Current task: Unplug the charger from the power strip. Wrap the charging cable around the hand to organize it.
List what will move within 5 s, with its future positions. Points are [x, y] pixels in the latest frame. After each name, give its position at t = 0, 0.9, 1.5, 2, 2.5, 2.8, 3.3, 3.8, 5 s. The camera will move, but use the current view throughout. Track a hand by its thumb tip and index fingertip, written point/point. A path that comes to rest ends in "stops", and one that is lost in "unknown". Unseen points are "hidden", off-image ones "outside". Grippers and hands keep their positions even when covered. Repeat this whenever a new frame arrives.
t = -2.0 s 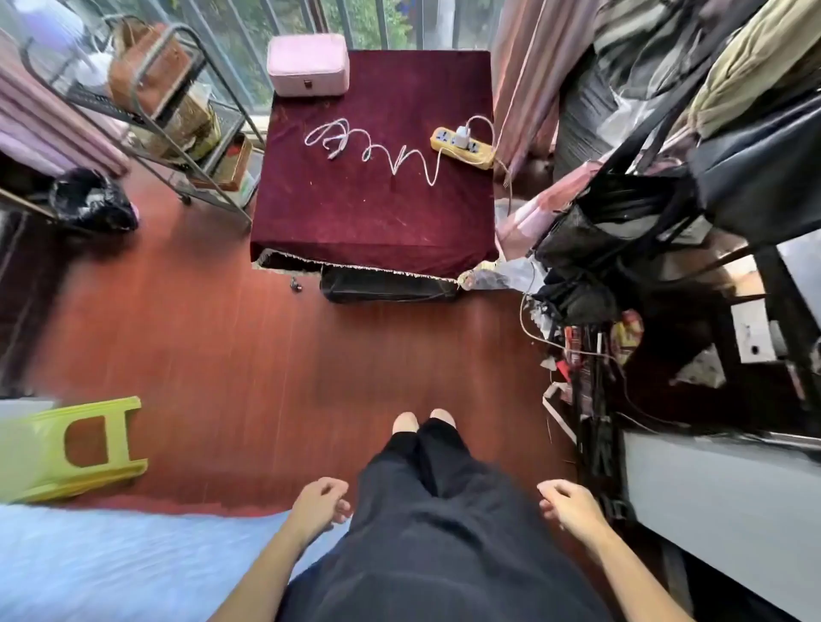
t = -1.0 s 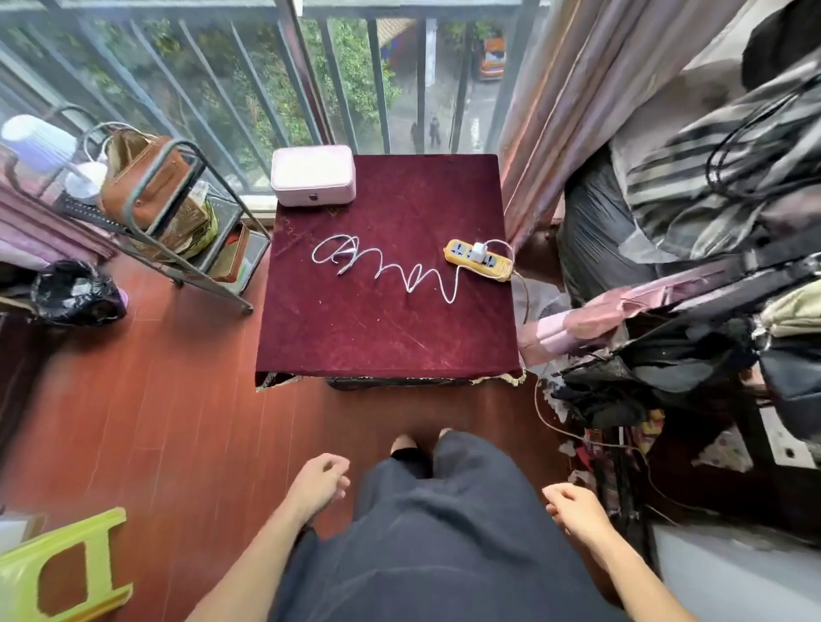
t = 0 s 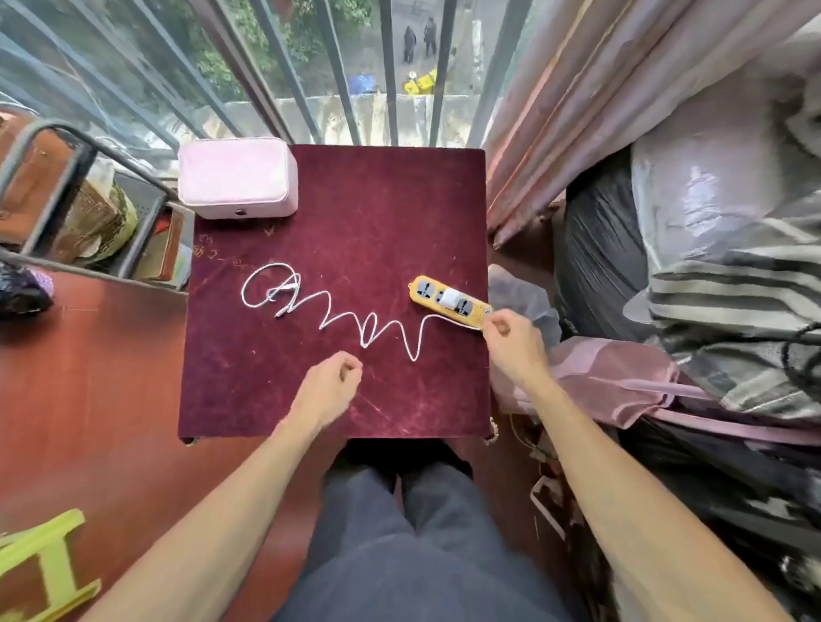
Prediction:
white charger plug: [449, 299] [443, 299] [438, 300] [437, 300] [436, 299] [438, 295] [382, 470] [341, 596] [317, 582]
white charging cable with strap: [354, 317] [354, 317] [354, 317] [354, 317] [354, 317] [354, 317] [296, 366] [293, 422] [287, 413]
left hand: [355, 374]/[362, 376] [430, 304]/[425, 275] [434, 304]/[428, 274] [434, 303]/[426, 271] [435, 303]/[427, 270] [431, 302]/[423, 266] [358, 455]/[374, 451] [355, 568]/[375, 524] [329, 535]/[361, 510]
right hand: [489, 325]/[483, 327] [434, 305]/[457, 290] [431, 304]/[451, 285] [431, 305]/[458, 289] [433, 304]/[456, 286] [436, 298]/[457, 282] [357, 486]/[365, 441] [339, 621]/[374, 522] [369, 535]/[360, 539]

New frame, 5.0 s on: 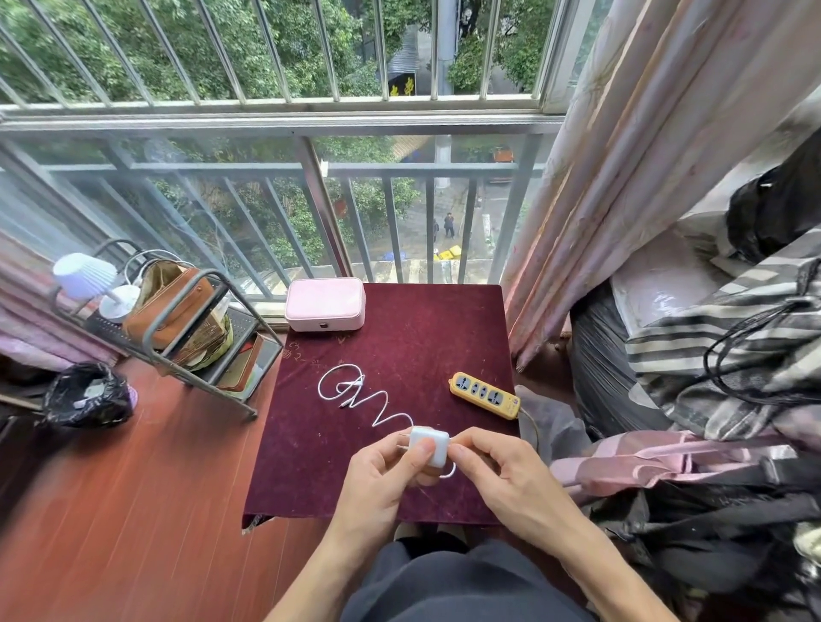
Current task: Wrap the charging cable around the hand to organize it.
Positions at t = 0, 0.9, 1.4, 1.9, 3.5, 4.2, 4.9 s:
white charger plug: [428, 446] [309, 462] [315, 471] [308, 487] stops
white charging cable with strap: [386, 410] [374, 415] [379, 419] [374, 411] [368, 452] [344, 453] [367, 431]
left hand: [428, 444]/[444, 440] [316, 472]/[314, 473] [333, 470]/[301, 468] [391, 399]/[441, 436] [350, 380]/[404, 369] [345, 393]/[380, 386] [355, 386]/[376, 453]
right hand: [451, 446]/[443, 463] [451, 469]/[440, 459] [444, 471]/[434, 463] [421, 455]/[402, 434] [359, 444]/[342, 486] [337, 517]/[344, 517] [347, 436]/[353, 420]

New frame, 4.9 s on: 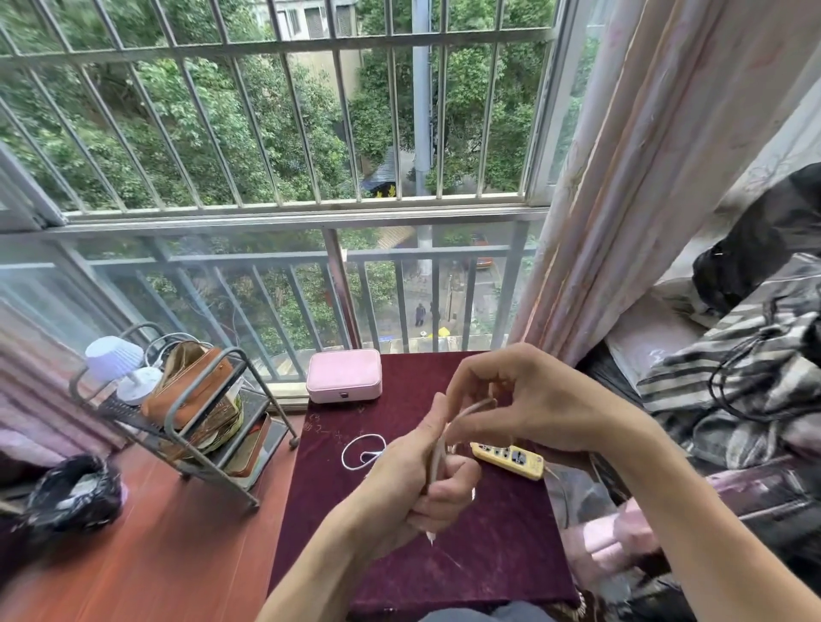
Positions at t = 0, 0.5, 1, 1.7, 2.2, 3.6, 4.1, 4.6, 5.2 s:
white charging cable with strap: [436, 459] [435, 449] [443, 444] [431, 467] [424, 470] [457, 470] [425, 462] [416, 471] [459, 453]
left hand: [449, 395]/[471, 452] [451, 395]/[483, 448] [472, 394]/[490, 434] [413, 350]/[447, 344] [434, 380]/[461, 384] [451, 379]/[467, 405] [410, 351]/[443, 337] [433, 387]/[449, 385] [467, 381]/[510, 463]
right hand: [448, 436]/[452, 422] [474, 406]/[461, 428] [473, 386]/[459, 407] [439, 479]/[429, 477] [453, 498]/[443, 492] [453, 416]/[424, 422] [438, 473]/[421, 463] [456, 483]/[445, 476] [459, 423]/[453, 392]

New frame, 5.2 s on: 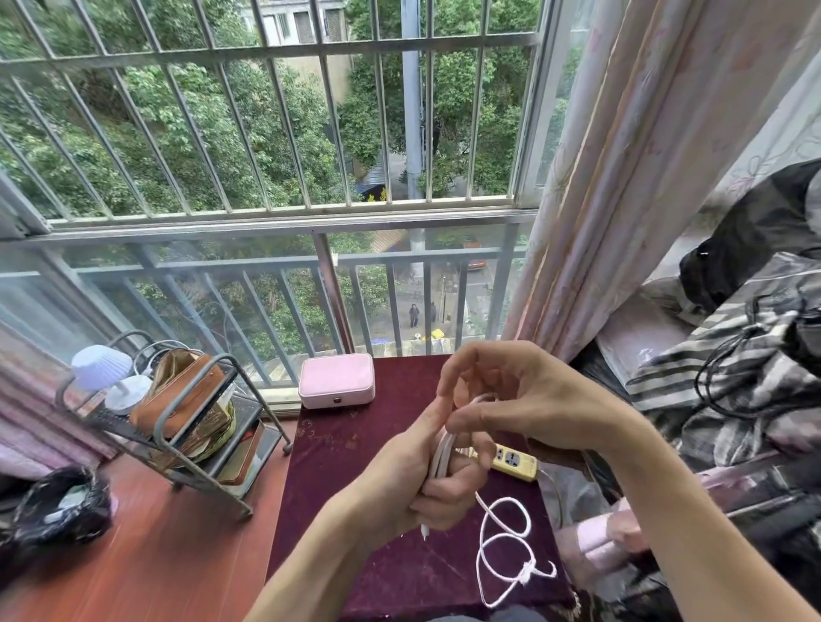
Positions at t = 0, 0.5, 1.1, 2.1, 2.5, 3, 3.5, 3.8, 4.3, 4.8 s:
white charging cable with strap: [446, 459] [452, 483] [416, 436] [432, 437] [439, 438] [457, 478] [468, 476] [454, 453] [392, 439] [407, 436]
left hand: [454, 387]/[497, 468] [444, 374]/[456, 424] [377, 327]/[429, 334] [442, 368]/[477, 443] [443, 371]/[488, 411] [454, 384]/[462, 446] [471, 411]/[502, 450] [437, 368]/[464, 395] [386, 344]/[412, 334] [428, 376]/[445, 374]
right hand: [446, 429]/[440, 398] [462, 388]/[435, 388] [435, 449]/[414, 453] [450, 429]/[452, 414] [463, 411]/[456, 412] [458, 383]/[452, 385] [465, 387]/[456, 385] [445, 391]/[422, 393] [414, 494]/[399, 469] [448, 452]/[443, 445]

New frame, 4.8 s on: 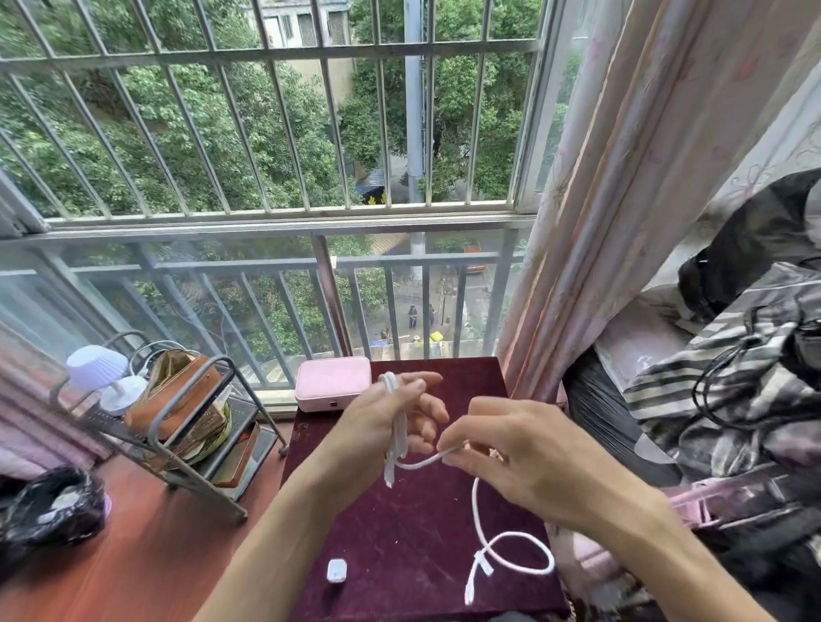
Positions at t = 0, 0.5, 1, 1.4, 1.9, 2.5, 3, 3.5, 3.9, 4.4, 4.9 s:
white charging cable with strap: [400, 446] [445, 460] [436, 470] [434, 434] [424, 431] [455, 437] [473, 452] [448, 444] [414, 406] [412, 399] [430, 443]
left hand: [423, 385]/[441, 383] [467, 398]/[510, 472] [472, 402]/[453, 467] [464, 384]/[474, 422] [450, 394]/[466, 400] [488, 421]/[450, 497] [473, 407]/[430, 466] [444, 371]/[470, 360] [422, 347]/[441, 339] [440, 390]/[454, 386] [422, 384]/[492, 410]
right hand: [441, 464]/[436, 456] [457, 440]/[460, 412] [462, 390]/[452, 398] [442, 420]/[426, 434] [440, 498]/[446, 494] [463, 445]/[477, 442] [475, 391]/[459, 393] [444, 431]/[424, 443] [436, 455]/[411, 449] [428, 449]/[414, 478] [436, 414]/[423, 430]

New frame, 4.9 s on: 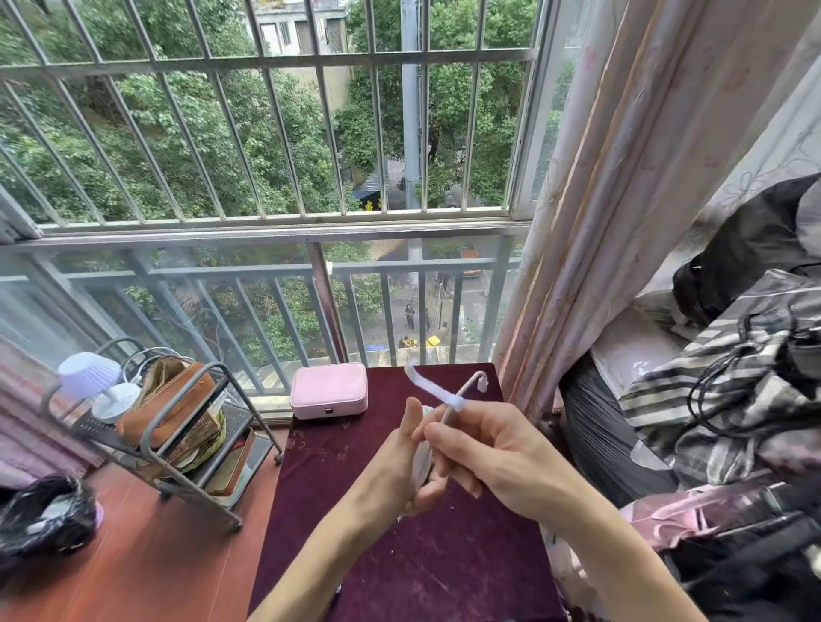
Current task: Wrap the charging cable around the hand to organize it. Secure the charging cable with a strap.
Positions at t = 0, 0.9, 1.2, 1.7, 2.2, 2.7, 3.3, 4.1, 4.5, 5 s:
white charging cable with strap: [423, 455] [422, 434] [402, 420] [388, 398] [430, 397] [429, 415] [445, 438] [410, 412] [411, 422] [430, 414]
left hand: [415, 395]/[486, 421] [387, 382]/[391, 473] [377, 367]/[348, 453] [347, 356]/[336, 447] [381, 386]/[412, 405] [451, 399]/[452, 444] [468, 458]/[434, 476] [413, 371]/[384, 424] [418, 377]/[389, 428] [431, 381]/[407, 437]
right hand: [429, 426]/[416, 442] [450, 401]/[423, 387] [464, 393]/[440, 420] [444, 406]/[403, 399] [472, 389]/[461, 351] [463, 417]/[449, 377] [476, 349]/[470, 339] [418, 445]/[407, 434] [434, 429]/[428, 414] [429, 430]/[449, 385]

